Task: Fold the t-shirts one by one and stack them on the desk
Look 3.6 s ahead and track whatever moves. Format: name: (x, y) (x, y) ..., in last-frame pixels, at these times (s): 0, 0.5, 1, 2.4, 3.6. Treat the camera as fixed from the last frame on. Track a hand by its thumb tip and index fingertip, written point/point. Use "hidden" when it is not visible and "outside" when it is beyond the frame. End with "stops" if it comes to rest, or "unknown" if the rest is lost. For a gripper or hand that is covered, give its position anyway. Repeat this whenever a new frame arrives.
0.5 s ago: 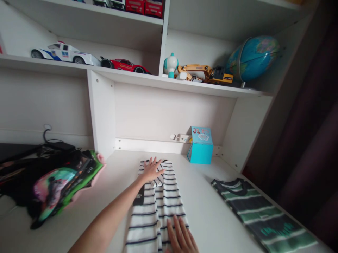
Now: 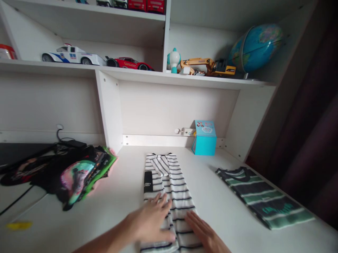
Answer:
white t-shirt with black stripes: (167, 199) (168, 210) (171, 198) (179, 189) (230, 196)
left hand: (170, 229)/(174, 200) (147, 218)/(145, 221) (154, 176)/(154, 172) (160, 181)/(161, 183) (211, 191)/(211, 178)

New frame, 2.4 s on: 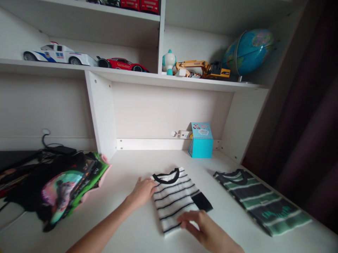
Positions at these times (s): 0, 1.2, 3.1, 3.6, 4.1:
white t-shirt with black stripes: (177, 200) (230, 204) (249, 194) stops
pink t-shirt: (105, 172) (105, 172) (105, 172) (100, 175) (169, 169)
left hand: (156, 189)/(157, 192) (211, 199)/(210, 185) (106, 160)/(107, 162) unknown
right hand: (187, 216)/(181, 216) (249, 193)/(240, 187) (160, 180)/(158, 183) (108, 165)/(107, 164) (131, 152)/(126, 154)

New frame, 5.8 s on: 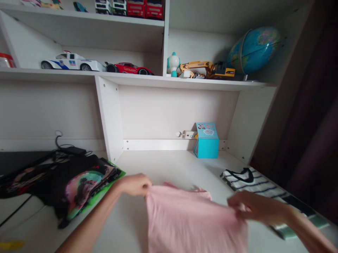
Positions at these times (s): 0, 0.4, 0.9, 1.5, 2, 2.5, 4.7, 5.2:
pink t-shirt: (193, 222) (200, 137) (190, 208) (179, 206) (177, 200) (177, 200) (191, 204) (191, 202)
left hand: (148, 191)/(146, 197) (143, 133)/(149, 133) (164, 228)/(164, 233) (140, 164)/(140, 152) (160, 178)/(156, 168) unknown
right hand: (229, 199)/(229, 201) (265, 151)/(254, 144) (231, 229)/(225, 223) (198, 183)/(197, 174) (197, 179)/(199, 170) (183, 188)/(185, 176) unknown

